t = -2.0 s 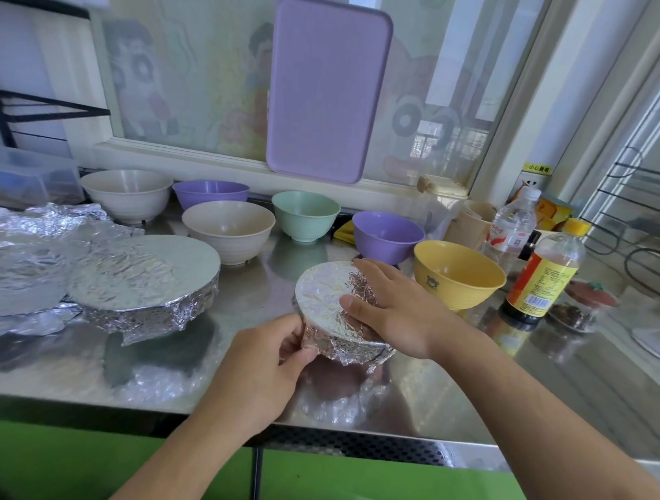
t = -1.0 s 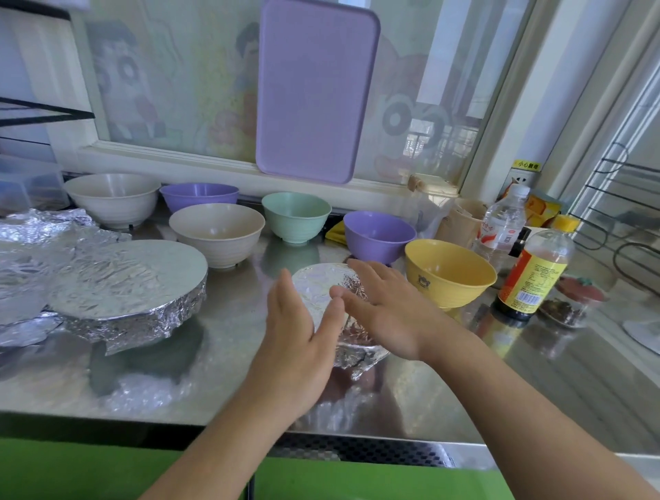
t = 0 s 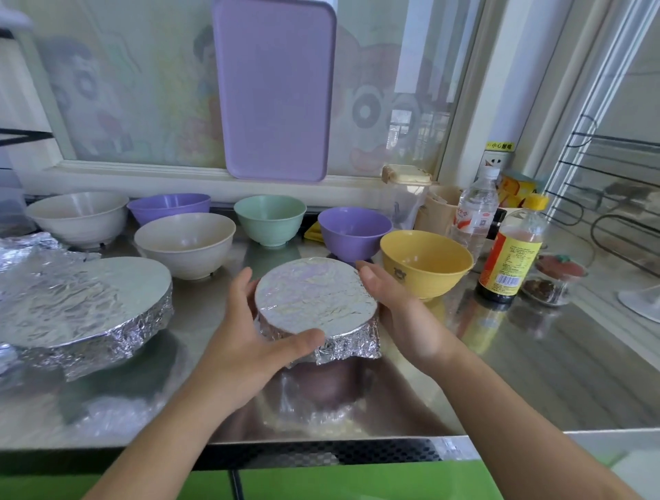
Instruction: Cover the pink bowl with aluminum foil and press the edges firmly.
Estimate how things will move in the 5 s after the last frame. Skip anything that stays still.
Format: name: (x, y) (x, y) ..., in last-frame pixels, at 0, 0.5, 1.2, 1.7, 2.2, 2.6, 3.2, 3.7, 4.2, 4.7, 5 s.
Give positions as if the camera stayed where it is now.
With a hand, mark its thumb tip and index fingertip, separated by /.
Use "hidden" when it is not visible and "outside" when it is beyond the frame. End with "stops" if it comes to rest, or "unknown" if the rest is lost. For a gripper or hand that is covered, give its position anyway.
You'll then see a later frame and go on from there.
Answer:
left hand: (325, 338)/(251, 264) (332, 361)/(264, 269) (332, 357)/(271, 274) (333, 360)/(268, 273) (333, 357)/(274, 276) (327, 356)/(276, 276) (329, 341)/(243, 266) (295, 355)/(251, 267) (328, 347)/(243, 265) (330, 350)/(251, 251) (331, 347)/(251, 255)
right hand: (352, 275)/(342, 267) (351, 350)/(356, 287) (368, 334)/(388, 352) (358, 367)/(371, 368) (361, 371)/(364, 379) (390, 323)/(381, 277) (349, 260)/(342, 251) (372, 271)/(358, 275) (334, 333)/(336, 278) (352, 257)/(330, 257) (353, 263)/(334, 265)

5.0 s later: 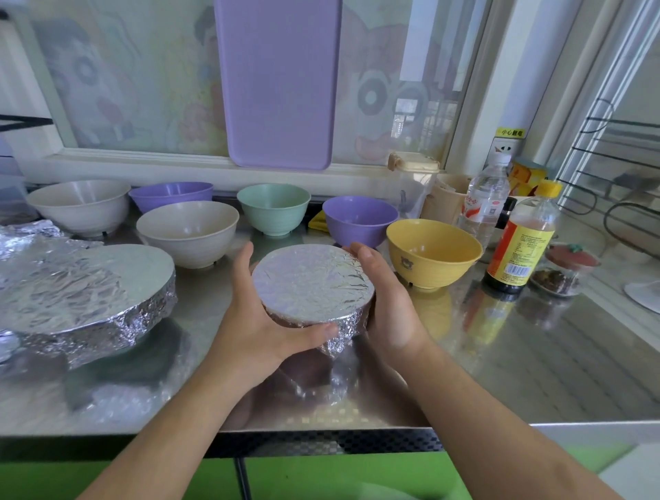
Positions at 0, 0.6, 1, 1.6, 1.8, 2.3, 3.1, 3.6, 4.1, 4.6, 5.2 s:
left hand: (337, 335)/(255, 242) (345, 349)/(247, 250) (344, 349)/(251, 251) (342, 349)/(257, 255) (341, 349)/(257, 257) (343, 349)/(261, 258) (342, 351)/(263, 260) (342, 351)/(266, 260) (343, 354)/(267, 261) (340, 353)/(268, 262) (339, 351)/(273, 265)
right hand: (360, 251)/(340, 253) (359, 258)/(342, 258) (374, 319)/(386, 329) (363, 339)/(384, 303) (340, 346)/(359, 290) (335, 344)/(355, 356) (346, 339)/(361, 289) (355, 335)/(366, 320) (369, 344)/(369, 335) (376, 329)/(381, 320) (383, 324)/(373, 332)

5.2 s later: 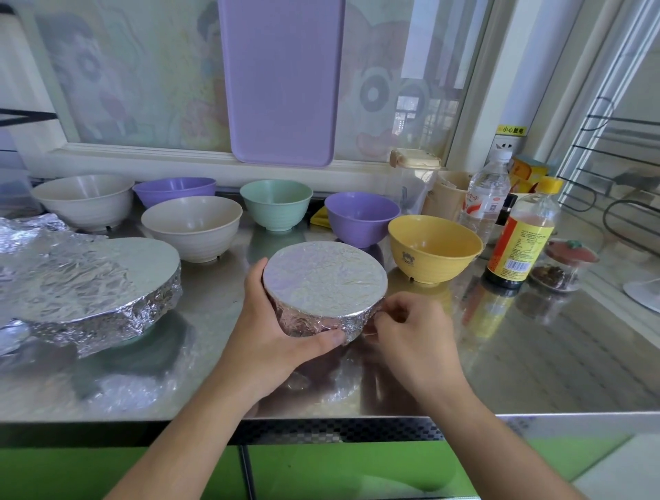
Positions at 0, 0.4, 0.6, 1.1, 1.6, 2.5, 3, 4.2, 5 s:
left hand: (342, 342)/(277, 258) (346, 350)/(267, 250) (345, 338)/(260, 239) (341, 340)/(288, 257) (341, 344)/(262, 246) (342, 335)/(254, 241) (343, 334)/(254, 247) (315, 335)/(260, 248) (294, 310)/(255, 259)
right hand: (385, 317)/(375, 324) (387, 316)/(381, 287) (369, 319)/(356, 260) (350, 331)/(351, 255) (350, 339)/(369, 245) (361, 317)/(365, 252) (352, 274)/(361, 237) (350, 237)/(334, 236) (386, 265)/(368, 281)

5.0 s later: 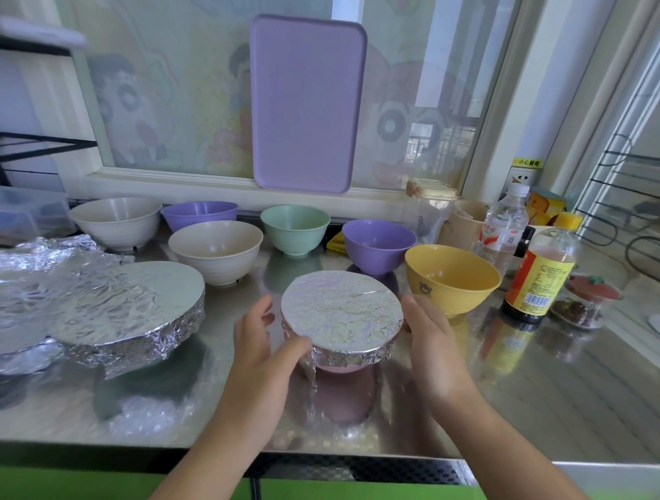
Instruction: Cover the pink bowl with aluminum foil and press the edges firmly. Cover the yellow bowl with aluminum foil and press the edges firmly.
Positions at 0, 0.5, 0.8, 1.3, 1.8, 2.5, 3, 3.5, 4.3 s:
pink bowl: (341, 345) (319, 309) (311, 287) (304, 277) (299, 274) stops
aluminum foil sheet: (341, 312) (319, 280) (311, 260) (305, 253) (299, 253) stops
yellow bowl: (452, 279) (452, 279) (452, 279) (452, 279) (452, 279) (438, 297) (371, 328) (364, 323) (364, 323)
aluminum foil sheet: (37, 279) (37, 279) (37, 279) (37, 279) (37, 279) (37, 279) (37, 279) (37, 279) outside
left hand: (316, 342)/(277, 287) (281, 283)/(275, 273) (280, 266)/(282, 267) (284, 264)/(270, 261) (380, 284)/(382, 285) (412, 287)/(417, 289) (323, 323)/(333, 327) (194, 336)/(202, 337) outside
right hand: (406, 298)/(387, 313) (366, 283)/(350, 292) (351, 260)/(332, 263) (344, 266)/(335, 261) (451, 287)/(446, 280) (492, 299)/(488, 292) (429, 329)/(419, 324) (243, 291)/(234, 276) outside

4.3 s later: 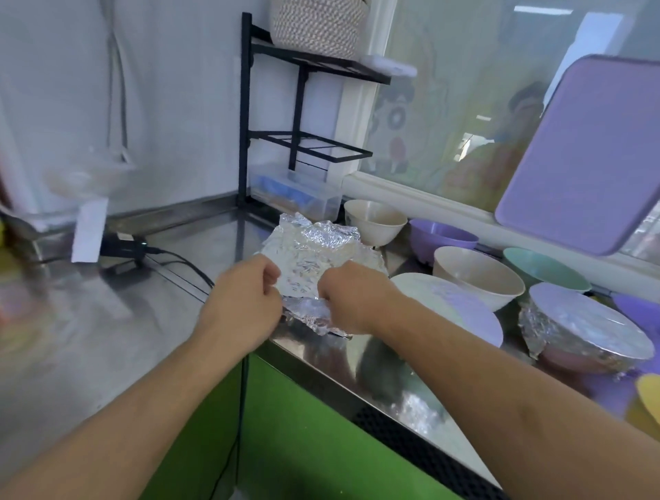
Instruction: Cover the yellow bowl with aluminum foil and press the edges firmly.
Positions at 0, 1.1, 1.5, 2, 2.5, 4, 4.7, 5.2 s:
aluminum foil sheet: (315, 261) (303, 236) (446, 268) outside outside outside (655, 449) (658, 453)
left hand: (264, 287)/(280, 275) (254, 266)/(262, 260) (424, 269)/(430, 275) outside/(648, 403) outside/(642, 388) outside outside outside
right hand: (339, 301)/(334, 298) (409, 250)/(417, 239) (621, 270)/(626, 280) outside outside outside outside outside

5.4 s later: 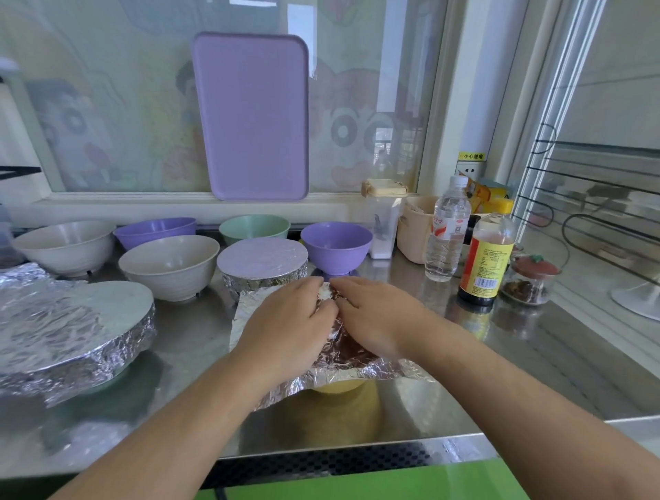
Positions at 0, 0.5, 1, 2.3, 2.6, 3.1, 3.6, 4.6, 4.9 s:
aluminum foil sheet: (331, 333) (326, 335) (324, 333) (334, 336) (338, 345) (341, 341) (335, 336) stops
left hand: (326, 297)/(325, 297) (330, 305)/(321, 293) (360, 357)/(311, 281) (352, 280)/(332, 295) (342, 280)/(338, 308) (343, 301)/(329, 281) (327, 299)/(310, 276) (343, 312)/(312, 284) (358, 339)/(315, 283)
right hand: (344, 297)/(347, 310) (332, 306)/(343, 317) (329, 320)/(343, 304) (341, 308)/(340, 302) (337, 298)/(334, 297) (346, 308)/(349, 284) (340, 303)/(351, 299) (341, 305)/(351, 291) (353, 311)/(357, 296)

